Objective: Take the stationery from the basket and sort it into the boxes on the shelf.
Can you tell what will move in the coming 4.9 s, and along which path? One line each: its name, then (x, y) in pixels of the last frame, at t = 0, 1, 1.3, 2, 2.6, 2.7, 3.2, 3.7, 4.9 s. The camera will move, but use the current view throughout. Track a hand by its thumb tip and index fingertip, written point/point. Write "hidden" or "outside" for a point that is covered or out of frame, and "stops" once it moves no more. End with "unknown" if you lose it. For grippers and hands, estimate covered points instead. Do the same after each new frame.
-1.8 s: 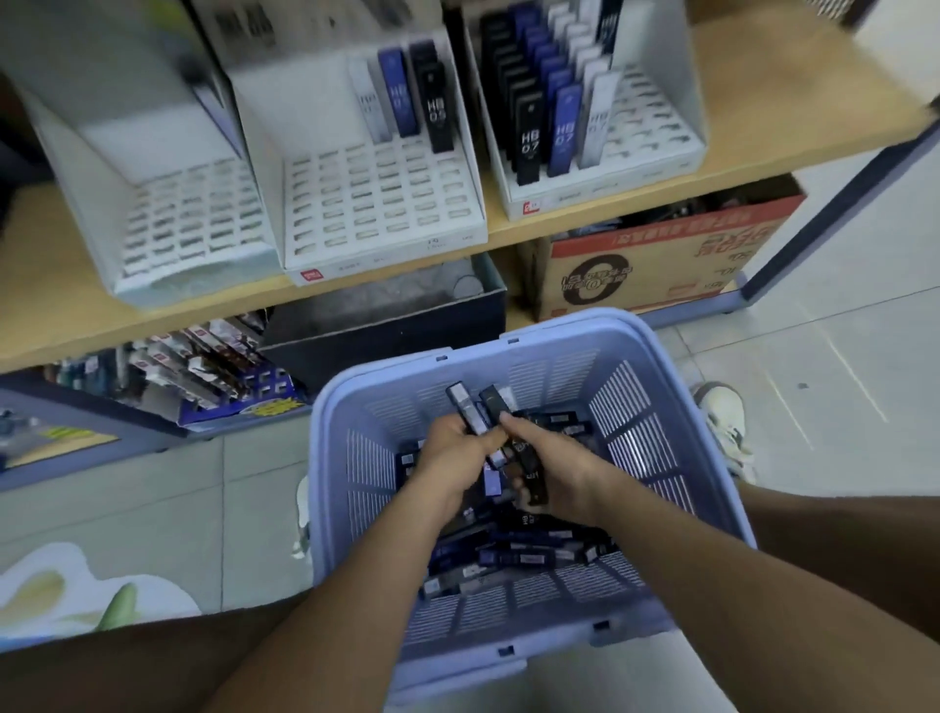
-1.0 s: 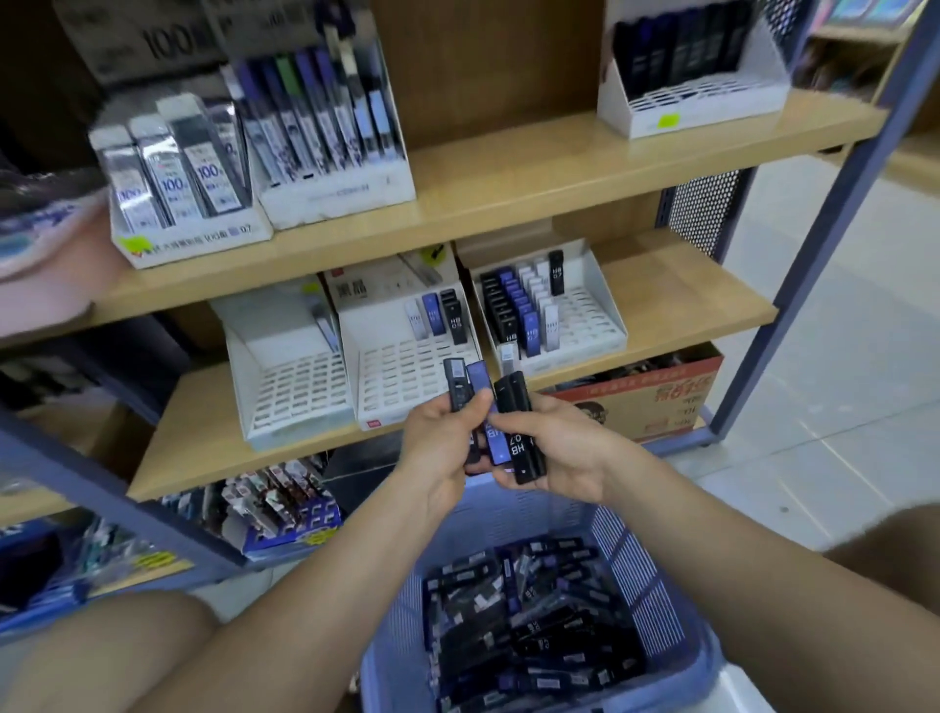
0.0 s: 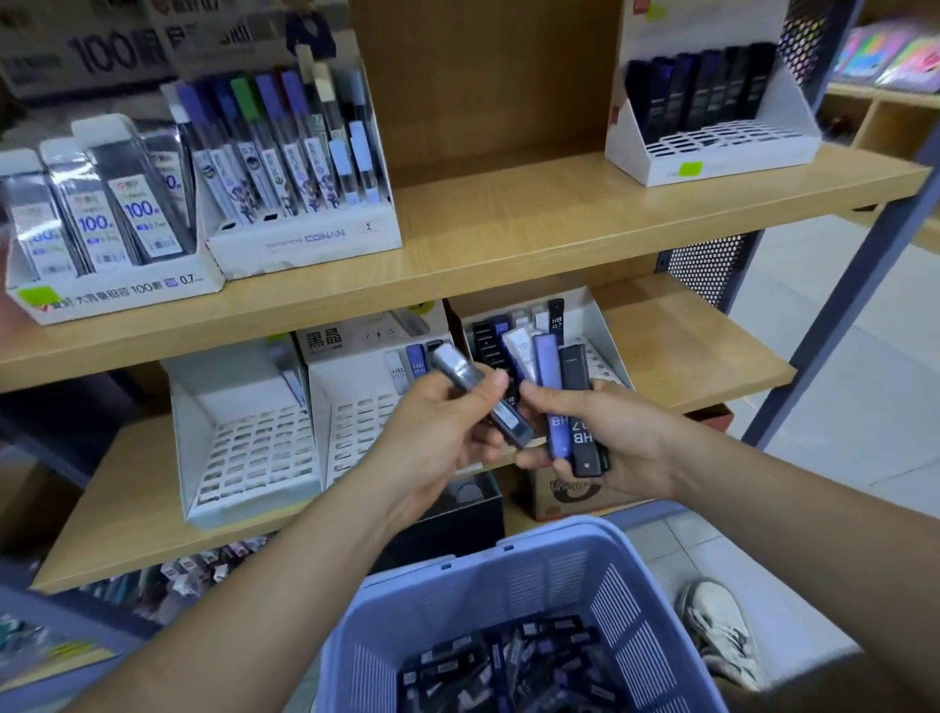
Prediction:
black pencil lead case: (485, 397) (445, 402) (467, 407) (568, 319) (564, 330) stops
white pencil lead case: (520, 354) (521, 374) (584, 372) (680, 333) (662, 328) (660, 331) (632, 337) (642, 339) (401, 376)
blue pencil lead case: (552, 394) (548, 411) (609, 411) (675, 382) (668, 366) (667, 368) (650, 360) (679, 338) (548, 404)
black pencil lead case: (579, 412) (581, 429) (635, 422) (691, 391) (683, 378) (682, 380) (671, 376) (698, 359) (578, 406)
black pencil lead case: (598, 429) (595, 426) (648, 417) (701, 385) (696, 373) (695, 373) (682, 372) (714, 352) (591, 408)
left hand: (506, 377)/(510, 389) (414, 385)/(421, 370) (438, 379)/(453, 373) (567, 300)/(566, 291) (562, 306)/(565, 308) (559, 303)/(573, 308) (611, 300)/(617, 305) (594, 324)/(611, 337) (376, 367)/(379, 368)
right hand: (514, 395)/(506, 412) (525, 425)/(530, 438) (581, 410)/(590, 433) (660, 381)/(660, 378) (650, 362)/(645, 363) (651, 363)/(647, 362) (635, 360)/(631, 363) (658, 339)/(653, 342) (537, 409)/(532, 411)

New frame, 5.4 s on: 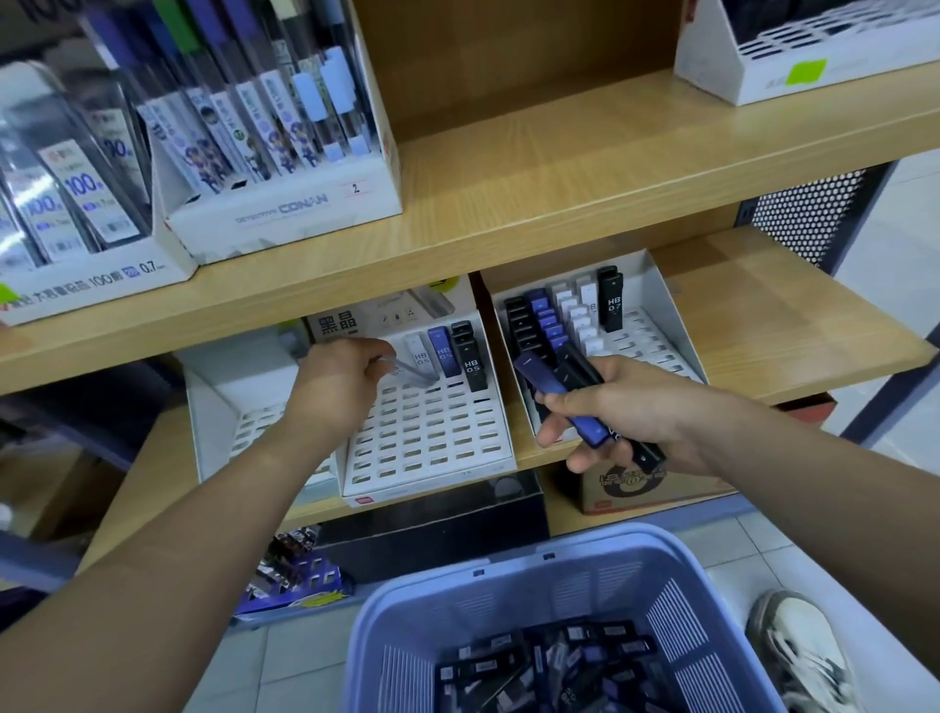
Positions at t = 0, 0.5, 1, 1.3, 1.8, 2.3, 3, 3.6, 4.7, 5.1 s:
white pencil lead case: (407, 369) (418, 371) (428, 369) (426, 365) stops
blue pencil lead case: (561, 398) (559, 399) (548, 395) (527, 393) (539, 389) (515, 396) (448, 385) (585, 332) (640, 287) (635, 285)
black pencil lead case: (595, 404) (597, 406) (593, 411) (596, 416) (606, 382) (572, 408) (613, 441) (702, 370) (745, 364) (742, 358)
black pencil lead case: (611, 401) (614, 404) (606, 405) (608, 405) (620, 373) (587, 402) (641, 420) (739, 359) (780, 356) (777, 353)
left hand: (383, 352)/(391, 350) (389, 347)/(405, 334) (412, 341)/(432, 329) (501, 401)/(516, 364) (534, 378)/(523, 384) (495, 354)/(501, 354) (426, 362)/(429, 352) (563, 317)/(571, 298) (642, 259)/(635, 275) (634, 251)/(633, 259)
right hand: (546, 398)/(544, 400) (549, 406)/(538, 401) (533, 400)/(529, 401) (526, 405)/(516, 409) (535, 365)/(551, 357) (506, 405)/(509, 396) (587, 434)/(581, 446) (691, 347)/(686, 369) (747, 360)/(735, 357) (739, 352)/(729, 350)

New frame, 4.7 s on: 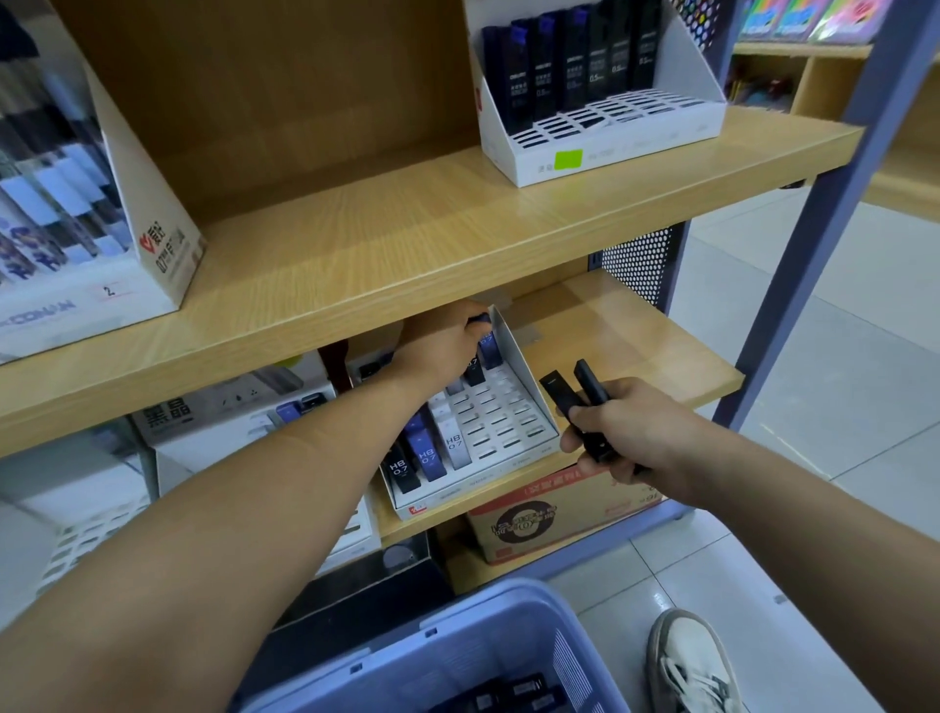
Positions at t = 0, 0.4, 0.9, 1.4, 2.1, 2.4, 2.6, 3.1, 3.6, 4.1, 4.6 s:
black pencil lead case: (576, 415) (571, 409) (548, 397) (534, 379) (435, 434) (275, 503) (309, 458) (461, 364) (474, 369) hidden hidden
black pencil lead case: (602, 404) (599, 402) (591, 397) (601, 374) (501, 401) (481, 431) (503, 413) (561, 386) (570, 398) (551, 390) (547, 430)
left hand: (485, 317)/(483, 331) (480, 309)/(483, 315) (506, 366)/(550, 323) (513, 382)/(528, 379) (395, 425)/(400, 416) (227, 465)/(236, 468) (264, 448)/(271, 432) (450, 336)/(455, 324) (461, 340)/(475, 323) (487, 331)/(508, 330) (508, 379)/(521, 357)
right hand: (575, 412)/(568, 408) (567, 405)/(561, 402) (543, 402)/(544, 408) (537, 366)/(551, 358) (442, 453)/(467, 439) (452, 422)/(442, 437) (481, 397)/(476, 426) (553, 372)/(545, 378) (571, 388)/(560, 389) (558, 393)/(556, 378) (542, 429)/(520, 410)

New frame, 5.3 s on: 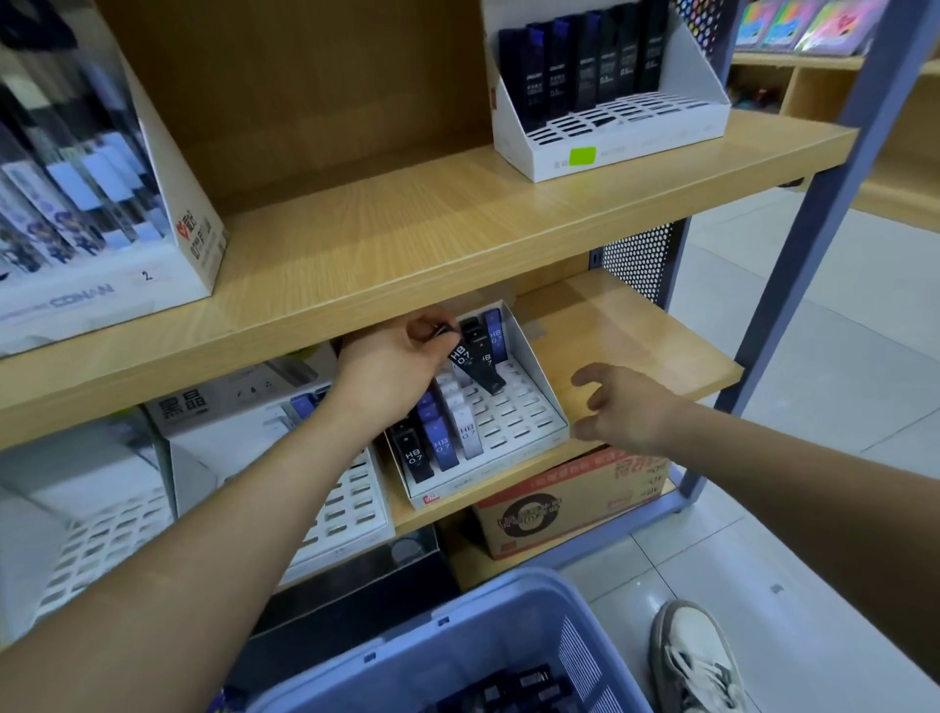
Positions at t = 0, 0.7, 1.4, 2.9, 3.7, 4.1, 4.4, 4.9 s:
clear gray pencil lead tube: hidden hidden hidden outside outside outside outside (85, 679)
clear gray pencil lead tube: hidden hidden hidden hidden (475, 710) outside (348, 703) (234, 695)
white pencil lead case: hidden hidden hidden hidden hidden (415, 636) (355, 619) (245, 608)
pair of black pencil lead cases: hidden hidden hidden outside (496, 682) (446, 682) (381, 663) (266, 655)
left hand: (459, 330)/(459, 332) (486, 341)/(488, 329) (474, 372)/(489, 363) outside (376, 678)/(392, 681) outside outside/(260, 692) outside/(16, 627)
right hand: (567, 430)/(570, 379) (509, 432)/(546, 396) (543, 419)/(561, 392) outside outside outside outside/(309, 704) outside/(196, 703)

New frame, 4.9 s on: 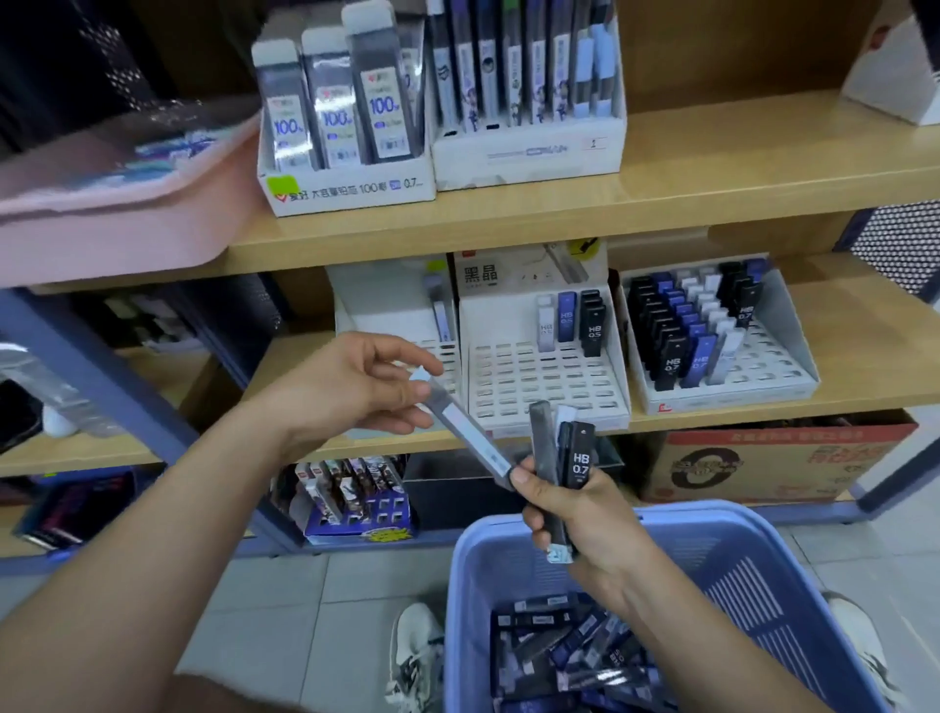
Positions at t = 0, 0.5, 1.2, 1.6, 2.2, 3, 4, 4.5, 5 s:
clear gray pencil lead tube: (467, 428) (373, 342) (405, 331) (415, 327) (421, 326) hidden (425, 319) stops
clear gray pencil lead tube: (549, 479) (425, 394) (465, 408) (476, 409) (480, 409) (520, 399) (455, 389) (388, 335) (408, 330)
white pencil lead case: (564, 423) (418, 388) (462, 379) (476, 368) (490, 360) (520, 344) (493, 364) (482, 371) (478, 374)
pair of black pencil lead cases: (577, 460) (445, 409) (484, 406) (495, 395) (498, 391) (548, 356) (519, 374) (500, 386) (500, 388)
left hand: (429, 394)/(442, 377) (341, 334)/(343, 321) (377, 313)/(386, 298) (392, 295)/(394, 290) (390, 309)/(414, 285) (478, 376)/(499, 346) (427, 343)/(430, 333) (370, 315)/(369, 306) (395, 308)/(401, 295)
right hand: (507, 481)/(520, 476) (442, 424)/(443, 411) (454, 429)/(454, 423) (450, 399)/(453, 410) (464, 390)/(460, 397) (509, 362)/(487, 390) (476, 395)/(477, 397) (471, 395)/(464, 390) (468, 395)/(465, 389)

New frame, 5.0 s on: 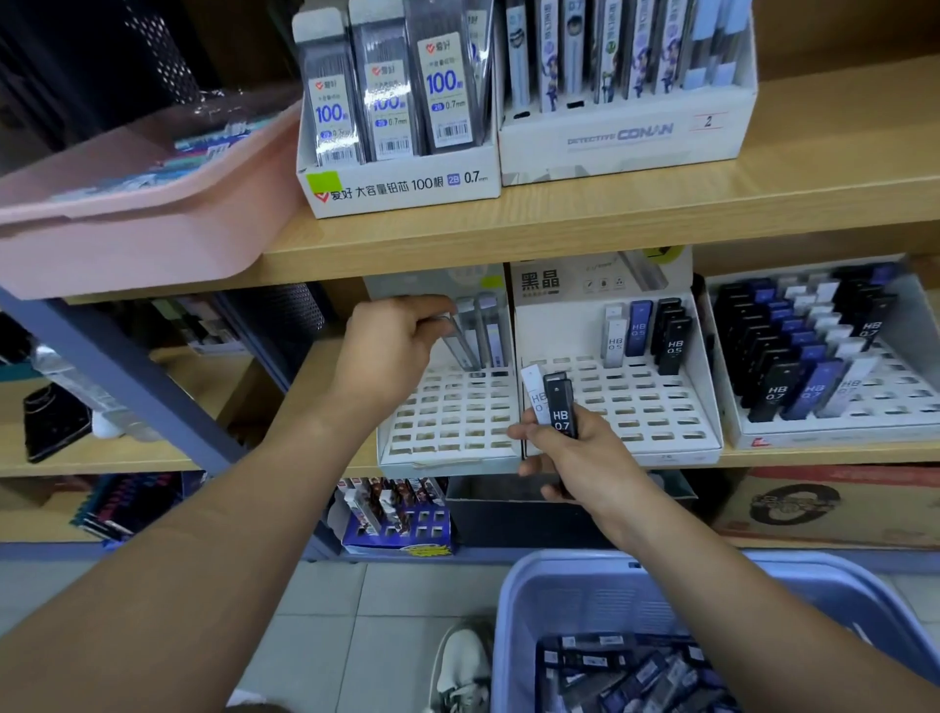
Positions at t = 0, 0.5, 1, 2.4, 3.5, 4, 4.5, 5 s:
white pencil lead case: (536, 395) (532, 404) (528, 403) (666, 403) (881, 316) (872, 286) (844, 314) (833, 319)
pair of black pencil lead cases: (561, 413) (559, 418) (554, 420) (759, 403) outside outside outside outside
left hand: (443, 319)/(450, 303) (455, 319)/(460, 303) (449, 308)/(457, 302) (633, 391)/(638, 375) (860, 279)/(864, 276) (867, 261)/(859, 253) (855, 287)/(858, 274) (844, 282)/(845, 283)
right hand: (524, 420)/(521, 412) (522, 428)/(517, 421) (509, 430)/(511, 424) (706, 416)/(713, 438) outside outside outside outside

